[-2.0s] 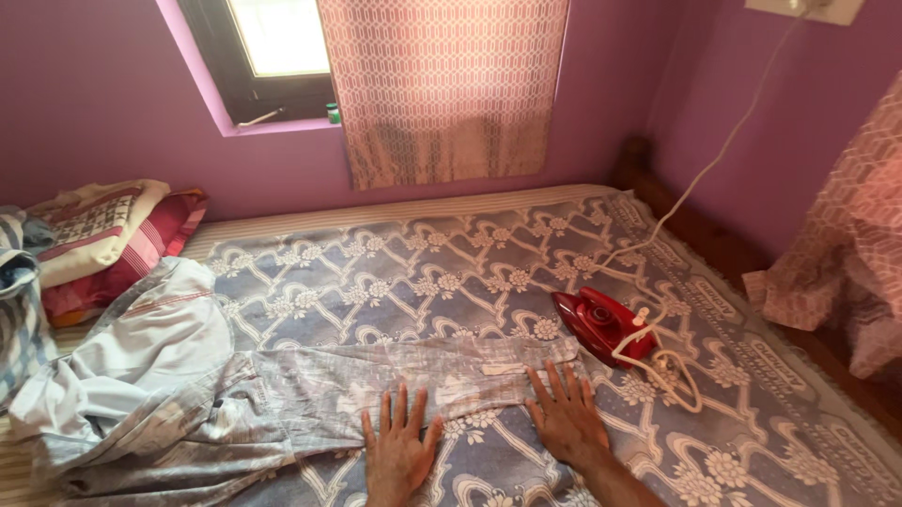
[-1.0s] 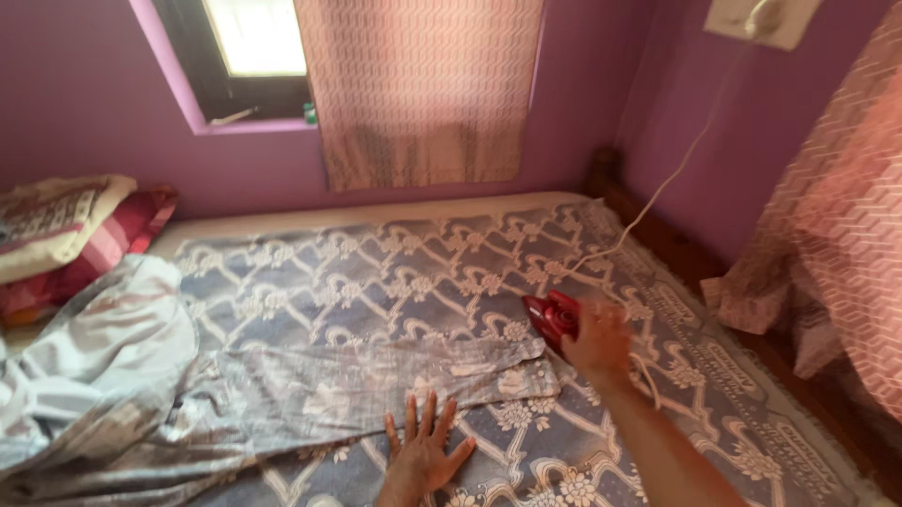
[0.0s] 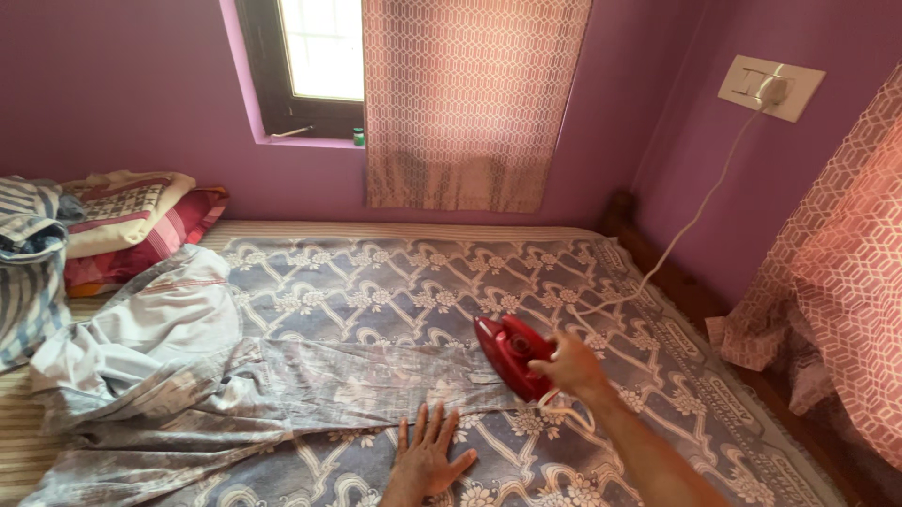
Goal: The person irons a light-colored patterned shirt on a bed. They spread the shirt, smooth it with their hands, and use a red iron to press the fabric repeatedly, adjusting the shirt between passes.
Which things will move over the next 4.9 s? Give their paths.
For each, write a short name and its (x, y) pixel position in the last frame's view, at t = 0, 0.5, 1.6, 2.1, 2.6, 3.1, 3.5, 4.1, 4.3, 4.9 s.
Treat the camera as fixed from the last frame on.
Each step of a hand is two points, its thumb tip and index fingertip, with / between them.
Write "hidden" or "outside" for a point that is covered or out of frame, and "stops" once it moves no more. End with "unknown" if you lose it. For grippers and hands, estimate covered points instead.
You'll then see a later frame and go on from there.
red clothes iron: (514, 355) (519, 387) (547, 390) (543, 388) (483, 399) stops
white iron power cord: (606, 304) (606, 304) (606, 304) (606, 304) (606, 304) (606, 304) (579, 322) (574, 307) (535, 288) (600, 320)
left hand: (474, 452)/(453, 410) (463, 456)/(442, 417) (393, 437)/(370, 398) stops
right hand: (532, 367)/(542, 352) (531, 390)/(543, 381) (555, 390)/(571, 373) (546, 387)/(554, 379) (479, 381)/(492, 381) (554, 362)/(560, 359) (572, 396)/(577, 405) (546, 317)/(548, 305) (482, 320)/(480, 308) (491, 395)/(495, 383)

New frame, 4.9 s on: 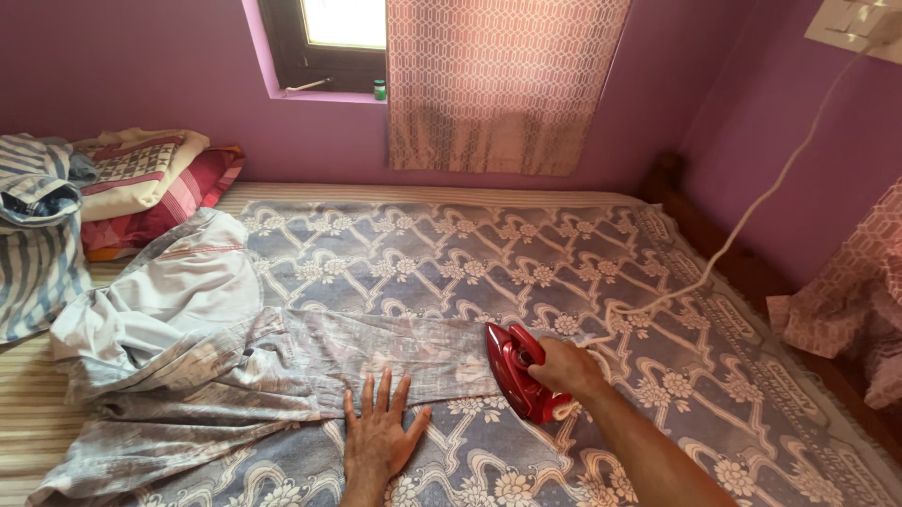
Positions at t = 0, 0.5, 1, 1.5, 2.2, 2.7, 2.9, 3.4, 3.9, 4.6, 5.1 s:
red clothes iron: (524, 372) (476, 366) (453, 352) (557, 369) (585, 373) (588, 374) (588, 377) (504, 348) (393, 380) (373, 372) (336, 348)
left hand: (428, 412)/(405, 377) (426, 412)/(407, 372) (426, 411)/(409, 377) (424, 409)/(410, 374) (421, 409)/(407, 377) (402, 405)/(386, 367) (348, 418)/(325, 383) (349, 427)/(321, 391) (344, 426)/(314, 387) stops
right hand: (532, 372)/(535, 359) (486, 360)/(491, 350) (458, 341)/(463, 338) (559, 358)/(566, 360) (591, 362)/(597, 359) (595, 367)/(600, 352) (596, 370)/(601, 358) (511, 339)/(511, 337) (399, 367)/(401, 355) (389, 368)/(383, 344) (343, 343)/(342, 316)

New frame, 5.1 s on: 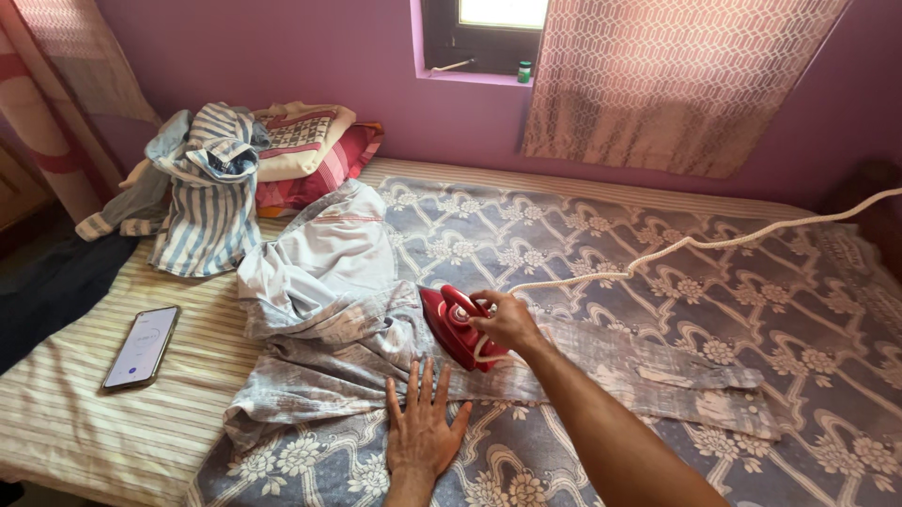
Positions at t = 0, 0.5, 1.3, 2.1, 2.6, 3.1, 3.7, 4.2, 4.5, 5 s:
red clothes iron: (459, 327) (501, 356) (538, 361) (636, 396) (761, 438) (742, 430) (727, 428) (720, 422) (720, 419) (727, 415)
white iron power cord: (686, 242) (686, 242) (686, 242) (686, 242) (686, 242) (686, 242) (686, 242) (686, 242) (686, 242) outside
left hand: (470, 405)/(444, 362) (467, 405)/(444, 362) (460, 404)/(438, 363) (461, 400)/(442, 359) (485, 392)/(467, 352) (509, 408)/(496, 370) stops
right hand: (471, 324)/(471, 297) (514, 357)/(526, 345) (546, 353)/(543, 345) (634, 386)/(638, 378) (744, 422)/(749, 412) (727, 418)/(732, 407) (725, 422)/(721, 402) (717, 411)/(716, 395) (716, 404)/(717, 393) (771, 399)/(785, 396)

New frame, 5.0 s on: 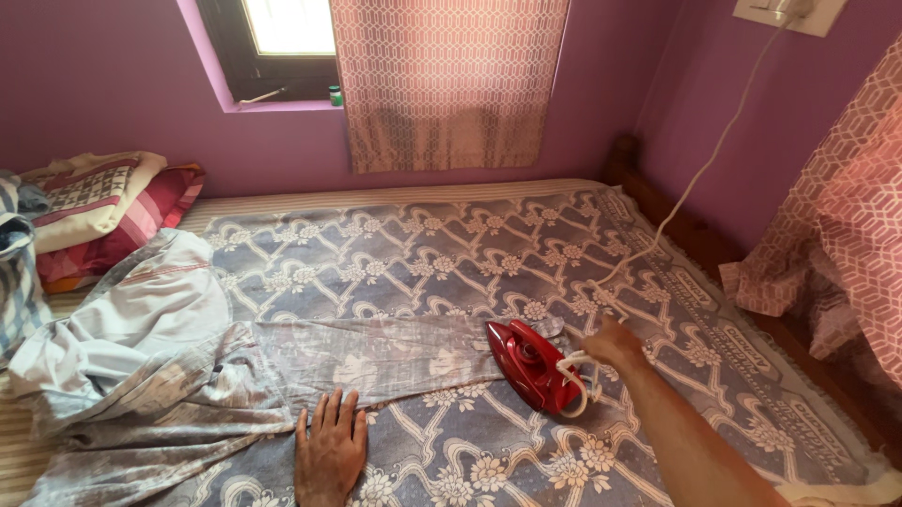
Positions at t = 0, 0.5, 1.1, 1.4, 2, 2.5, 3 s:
white iron power cord: (612, 277) (623, 266) (604, 252) (560, 212) (639, 318) (610, 282) (630, 272)
right hand: (574, 341)/(586, 336) (601, 282)/(590, 290) (545, 223)/(526, 216) (506, 282)/(489, 215) (591, 392)/(589, 353) (578, 355)/(577, 337) (614, 308)/(597, 268)

